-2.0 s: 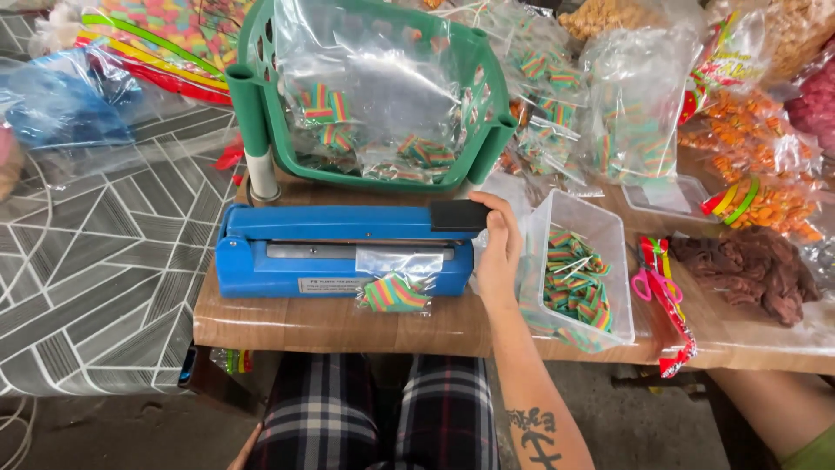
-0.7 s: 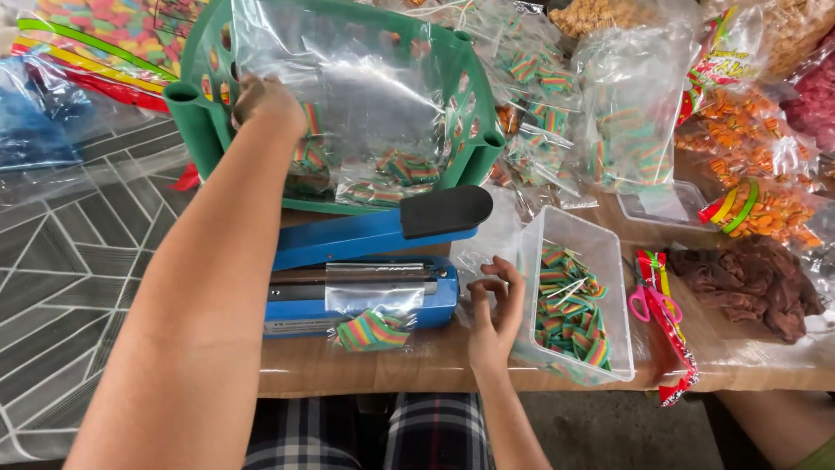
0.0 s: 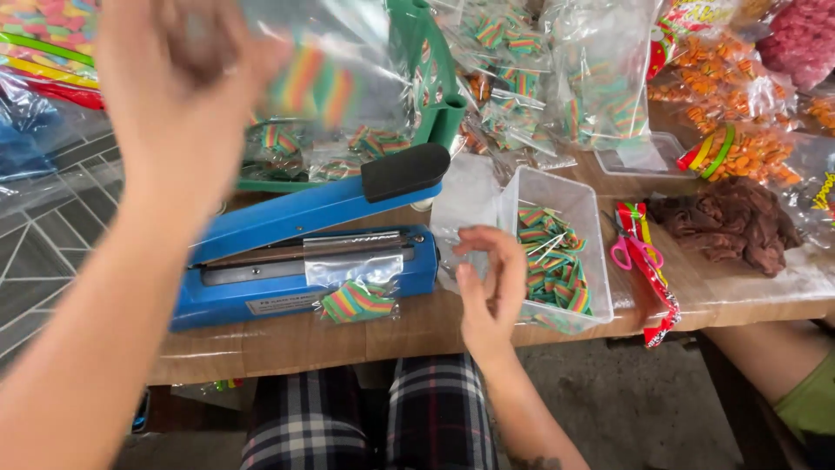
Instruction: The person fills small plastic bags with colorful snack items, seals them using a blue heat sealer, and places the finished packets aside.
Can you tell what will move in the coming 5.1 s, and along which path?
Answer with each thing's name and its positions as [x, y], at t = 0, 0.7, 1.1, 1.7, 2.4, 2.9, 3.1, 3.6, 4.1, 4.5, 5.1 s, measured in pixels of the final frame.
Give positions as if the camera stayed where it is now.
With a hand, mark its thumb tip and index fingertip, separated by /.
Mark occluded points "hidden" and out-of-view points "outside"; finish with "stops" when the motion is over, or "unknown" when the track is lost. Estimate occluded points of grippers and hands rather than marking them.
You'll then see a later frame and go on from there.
small clear bag of rainbow candy: [303, 68] [429, 414] [439, 387] [403, 354] [400, 359] [403, 363] [407, 362] [409, 368] [413, 372] [412, 372] [477, 340]
small white tongs: [548, 247] [548, 247] [548, 247] [574, 239] [572, 242] [563, 234] [553, 242] [551, 243] [566, 235] [579, 227] [547, 299]
rainbow candy strip: hidden hidden hidden hidden hidden hidden hidden hidden hidden [554, 231] [523, 313]
left hand: [284, 35]/[235, 10] [419, 435]/[383, 430] [429, 420]/[410, 408] [383, 382]/[393, 371] [375, 389]/[386, 376] [380, 394]/[389, 385] [382, 396]/[393, 383] [387, 396]/[391, 389] [393, 406]/[397, 397] [397, 403]/[399, 399] [479, 363]/[480, 364]
right hand: [469, 262]/[475, 235] [436, 420]/[451, 404] [509, 367]/[493, 341] [583, 243]/[585, 237] [580, 238]/[588, 250] [576, 229]/[590, 249] [561, 240]/[573, 254] [578, 241]/[576, 262] [563, 249]/[577, 255] [575, 227]/[581, 230] [550, 304]/[540, 294]

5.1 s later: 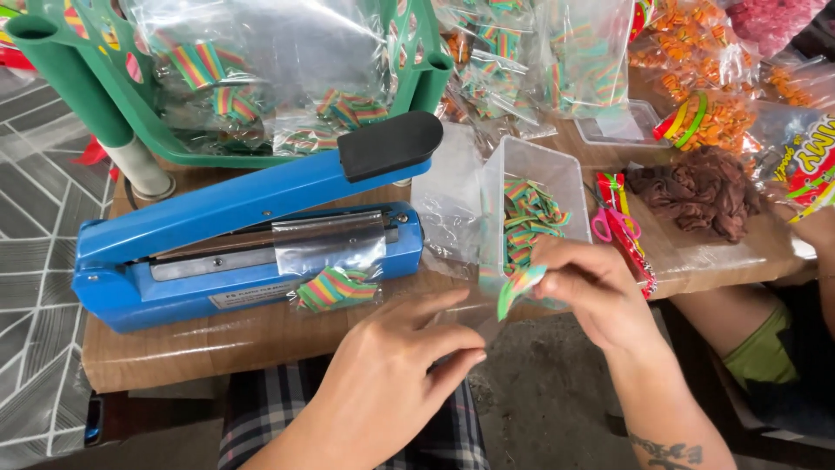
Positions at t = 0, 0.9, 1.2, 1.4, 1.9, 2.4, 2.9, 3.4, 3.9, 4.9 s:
small clear bag of rainbow candy: [470, 322] [440, 347] [435, 346] [439, 347] [438, 347] [434, 347] [476, 325] [499, 327] [482, 320] [502, 304]
small white tongs: [540, 274] [557, 232] [556, 231] [554, 227] [572, 211] [554, 221] [584, 217] [536, 312] [561, 210] [553, 301]
rainbow candy strip: hidden hidden hidden hidden hidden hidden [542, 216] [482, 328] hidden hidden
left hand: [475, 348]/[476, 350] [444, 374]/[443, 372] [443, 375]/[441, 374] [444, 374]/[443, 375] [444, 377]/[440, 376] [439, 375]/[439, 375] [480, 350]/[477, 360] [510, 357]/[503, 362] [482, 349]/[477, 352] [510, 332]/[515, 336]
right hand: [544, 280]/[532, 270] [560, 243]/[556, 234] [567, 230]/[562, 227] [558, 225]/[560, 227] [578, 209]/[577, 213] [563, 218]/[573, 229] [572, 214]/[577, 221] [539, 319]/[535, 300] [566, 212]/[576, 218] [554, 310]/[553, 287]

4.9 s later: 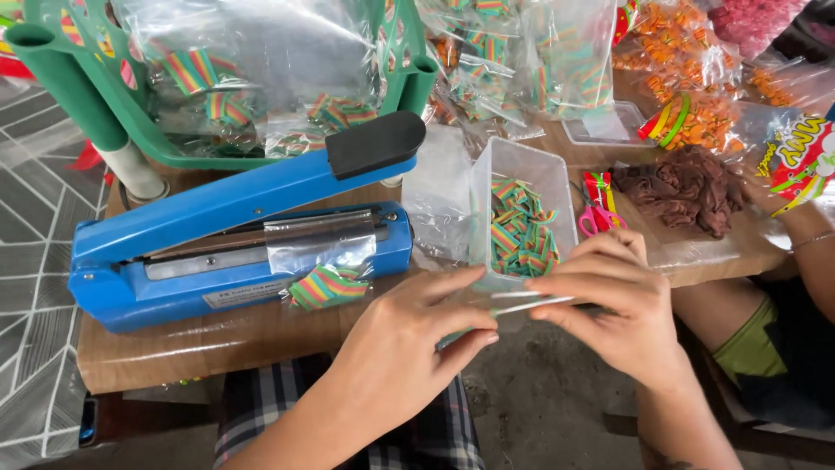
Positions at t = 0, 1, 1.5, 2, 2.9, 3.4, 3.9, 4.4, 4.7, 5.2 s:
small clear bag of rainbow candy: [324, 266] [325, 265] [446, 330] hidden hidden hidden hidden hidden hidden hidden
small clear bag of rainbow candy: [480, 305] [362, 375] [363, 379] [435, 333] [366, 303] [354, 310] [358, 313] [315, 277] [316, 267] [322, 266]
small white tongs: [528, 302] [510, 231] stops
left hand: [488, 333]/[492, 337] [364, 412]/[364, 391] [357, 414]/[367, 395] [395, 368]/[389, 368] [261, 330]/[306, 276] [263, 312]/[301, 236] [318, 317]/[312, 289] [283, 270]/[279, 261] [207, 171]/[160, 168] [284, 200]/[304, 210]
right hand: [532, 311]/[531, 289] [364, 207]/[364, 215] [483, 285]/[481, 284] [478, 369]/[419, 286] [493, 283]/[461, 252] [486, 247]/[442, 251] [438, 275]/[412, 271] [361, 245]/[356, 242] [351, 215]/[347, 217] [356, 212]/[345, 209]

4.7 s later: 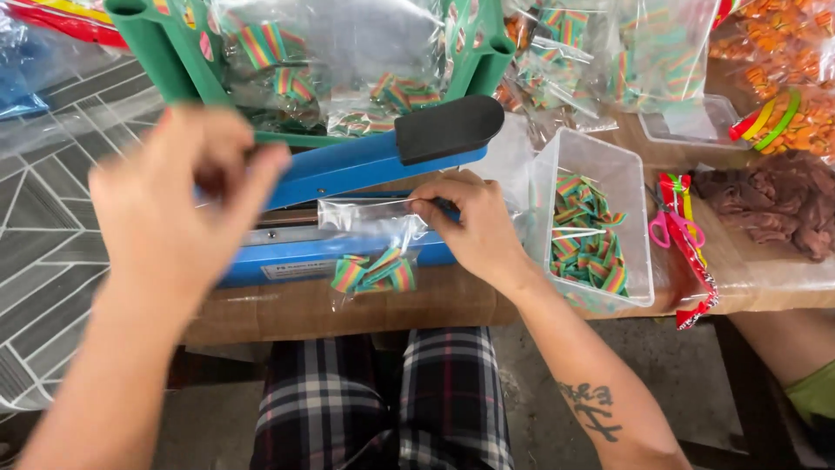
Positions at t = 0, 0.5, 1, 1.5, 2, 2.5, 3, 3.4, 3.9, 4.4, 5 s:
blue heat sealer arm: [326, 171] [326, 171] [326, 171] [326, 171] [326, 171] [326, 171] [332, 181] [332, 200] [335, 208] [312, 199] [312, 201]
left hand: [283, 148]/[239, 142] [353, 182]/[368, 194] [334, 189]/[332, 199] [352, 202]/[331, 204] [364, 234]/[360, 208] [364, 221]/[344, 206] [352, 209]/[356, 207] [338, 189]/[359, 190] [411, 174]/[400, 192] [443, 166]/[400, 200] [446, 157]/[392, 208]
right hand: [413, 202]/[409, 204] [417, 200]/[407, 195] [415, 191]/[419, 188] [414, 195]/[418, 196] [412, 199]/[412, 194] [412, 198]/[405, 191] [467, 128]/[452, 123] [469, 171]/[446, 164] [478, 175]/[448, 161] [487, 176]/[453, 158] [488, 178]/[452, 161]

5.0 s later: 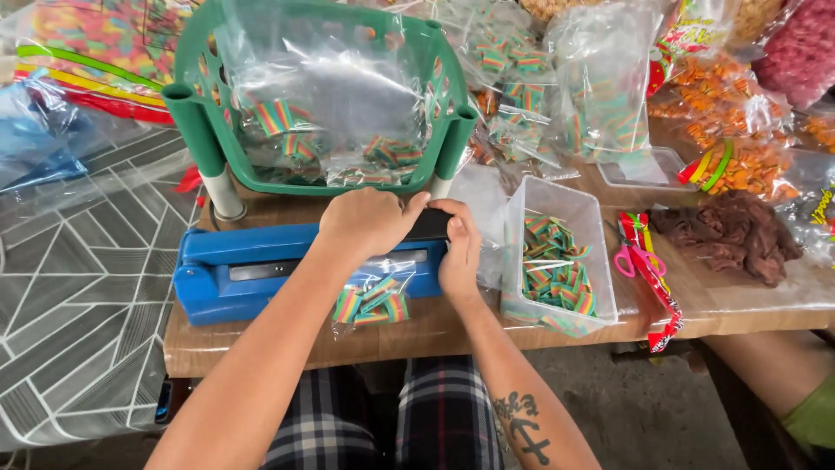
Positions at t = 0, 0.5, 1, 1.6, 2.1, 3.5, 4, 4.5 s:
blue heat sealer arm: [313, 240] [312, 240] [319, 241] [314, 238] [314, 236] [330, 208] stops
small clear bag of rainbow candy: hidden hidden hidden hidden hidden hidden [317, 113] [311, 58]
left hand: [425, 199]/[381, 243] [425, 197]/[383, 242] [343, 319]/[349, 306] [316, 322]/[332, 304] [314, 322]/[332, 305] [317, 86]/[323, 102] [336, 113]/[326, 108] outside
right hand: [461, 214]/[431, 203] [463, 212]/[433, 202] [462, 216]/[431, 206] [462, 215]/[430, 205] [457, 208]/[429, 201] [448, 286]/[453, 265] [453, 290]/[454, 276] [456, 294]/[454, 283]

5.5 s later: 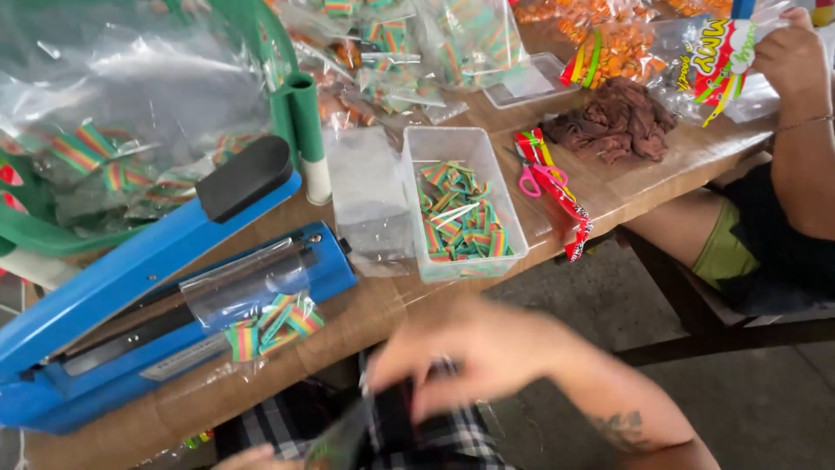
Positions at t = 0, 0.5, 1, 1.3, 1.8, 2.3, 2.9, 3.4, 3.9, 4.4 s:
small clear bag of rainbow candy: [269, 330] [341, 416] [333, 429] [338, 428] [344, 433] [342, 437] [352, 441] [348, 447] [348, 432] [349, 431]
small white tongs: [455, 213] [454, 196] [452, 203] [444, 216] [442, 221] [427, 208] [432, 231] [453, 217] [450, 244] [448, 242]
right hand: [417, 391]/[384, 370] [462, 206]/[461, 199] [459, 198]/[458, 198] [450, 204]/[448, 211] [447, 208]/[444, 219] [436, 195]/[427, 208] [439, 216]/[431, 232] [459, 211]/[451, 215] [458, 248]/[444, 241] [449, 246]/[447, 242]

